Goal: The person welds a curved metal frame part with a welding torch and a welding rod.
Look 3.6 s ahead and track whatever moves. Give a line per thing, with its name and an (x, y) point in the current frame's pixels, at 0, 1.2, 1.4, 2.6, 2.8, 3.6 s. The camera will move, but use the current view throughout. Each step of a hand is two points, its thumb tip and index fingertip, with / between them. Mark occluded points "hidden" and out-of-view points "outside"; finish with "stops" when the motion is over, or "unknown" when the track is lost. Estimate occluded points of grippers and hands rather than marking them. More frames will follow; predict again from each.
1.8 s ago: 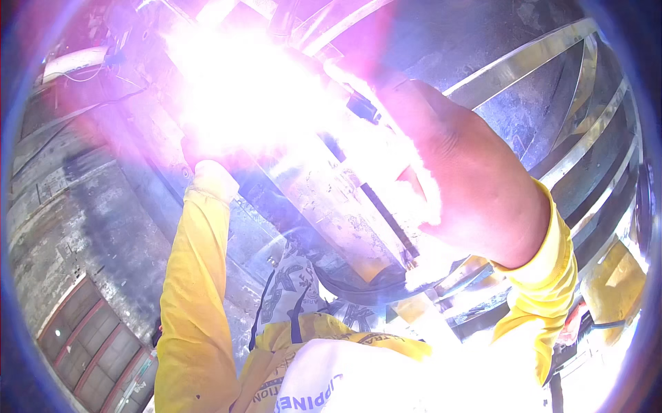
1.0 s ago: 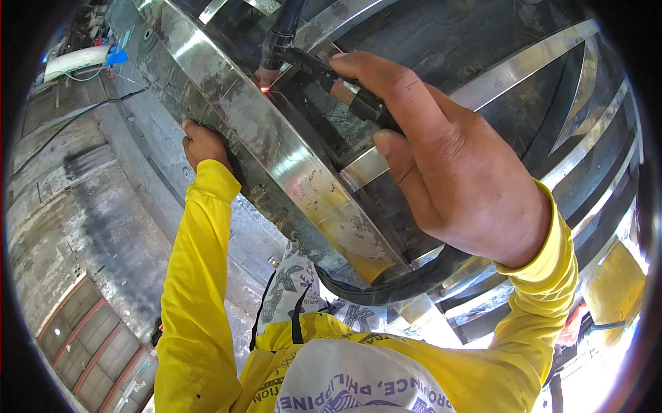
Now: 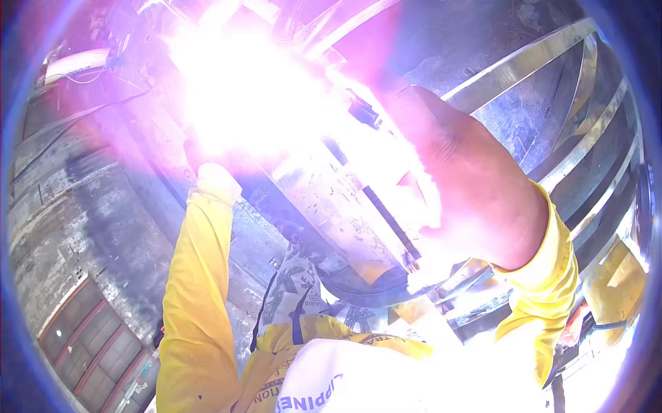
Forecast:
black welding torch with hose: (354, 103) (342, 105) (339, 95) (336, 100) (358, 102) (344, 100)
right hand: (387, 167)/(342, 82) (387, 153)/(332, 74) stops

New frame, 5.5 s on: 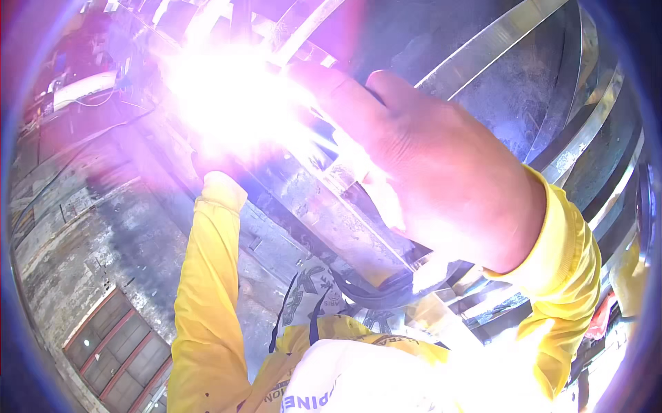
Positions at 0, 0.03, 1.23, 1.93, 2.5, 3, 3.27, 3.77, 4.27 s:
black welding torch with hose: (300, 95) (303, 95) (300, 91) (300, 89) (319, 89) (303, 90) stops
left hand: (190, 136)/(210, 129) (192, 136)/(211, 126) (194, 138)/(213, 133) (195, 164)/(201, 135) (209, 126)/(227, 136) (190, 132)/(210, 139) (191, 135)/(209, 134) (193, 140)/(205, 132) (195, 135)/(206, 134)
right hand: (379, 151)/(297, 77) (383, 153)/(297, 78) (360, 140)/(301, 75) (359, 139)/(300, 73) (377, 140)/(325, 74) (359, 141)/(293, 74) (358, 138)/(303, 70) stops

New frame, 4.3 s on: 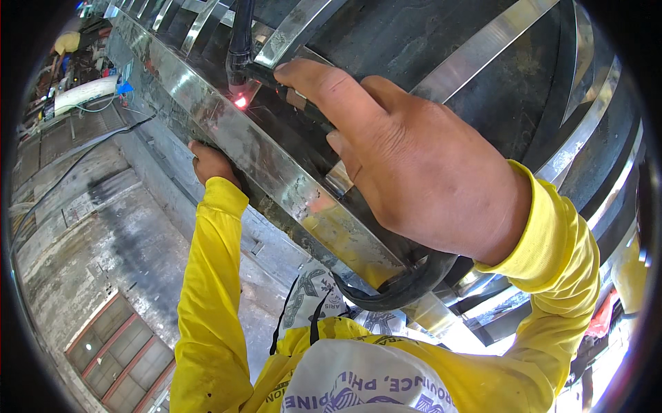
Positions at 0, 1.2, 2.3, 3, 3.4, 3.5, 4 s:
right hand: (352, 146)/(296, 78) (352, 149)/(309, 88) (353, 147)/(310, 90) (351, 150)/(307, 88) (360, 155)/(292, 89) (354, 151)/(301, 90) (352, 151)/(305, 90)

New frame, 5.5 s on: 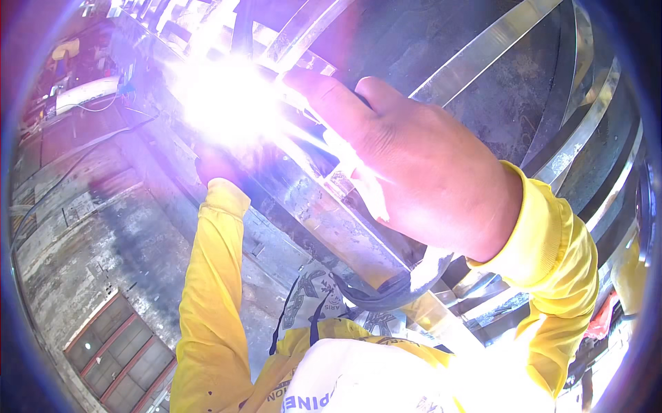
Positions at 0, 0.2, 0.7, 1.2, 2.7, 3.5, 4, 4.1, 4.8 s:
left hand: (232, 162)/(212, 150) (229, 162)/(210, 149) (232, 164)/(213, 152) (233, 165)/(214, 153) (199, 146)/(208, 145) (198, 130)/(210, 132) (191, 144)/(210, 147) stops
right hand: (351, 145)/(296, 82) (350, 146)/(305, 82) (346, 144)/(298, 77) (347, 145)/(298, 82) (347, 153)/(292, 92) (332, 143)/(298, 93) (345, 147)/(292, 92) (337, 147)/(293, 92) (335, 149)/(294, 92)

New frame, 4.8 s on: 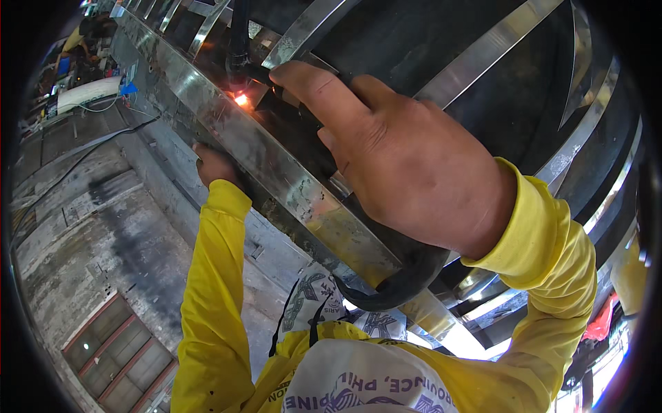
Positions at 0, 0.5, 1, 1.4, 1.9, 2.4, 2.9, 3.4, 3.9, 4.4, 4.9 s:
black welding torch with hose: (291, 97) (286, 98) (313, 65) hidden hidden hidden hidden outside outside outside hidden
thin metal welding rod: hidden hidden (178, 130) (191, 126) (165, 100) (168, 107) (155, 91) (159, 93) hidden hidden hidden
left hand: (194, 141)/(213, 148) (198, 138)/(211, 146) (198, 139)/(215, 151) (208, 135)/(227, 145) (176, 113)/(193, 121) (173, 122)/(189, 130) (164, 101)/(177, 103) (164, 99)/(161, 108) (154, 96)/(158, 108) (185, 143)/(192, 134) (150, 157)/(150, 163)
right hand: (340, 141)/(301, 85) (336, 137)/(292, 87) (365, 119)/(328, 11) unknown

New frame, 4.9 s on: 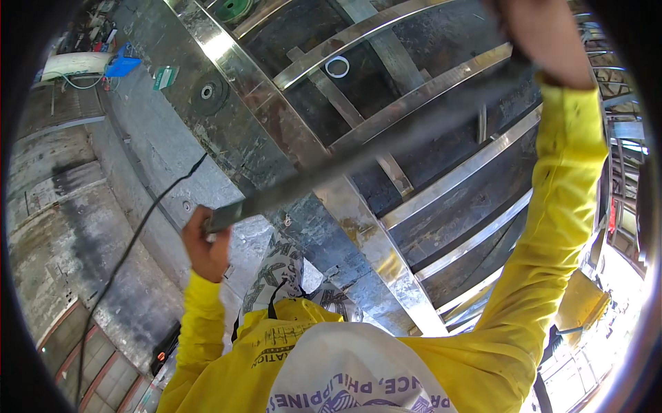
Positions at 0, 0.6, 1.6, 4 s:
black welding torch with hose: (512, 62) (332, 70) (324, 77) (324, 81)
left hand: (225, 222)/(218, 224) (198, 154)/(206, 157) (169, 108)/(189, 114) (148, 109)/(163, 106)

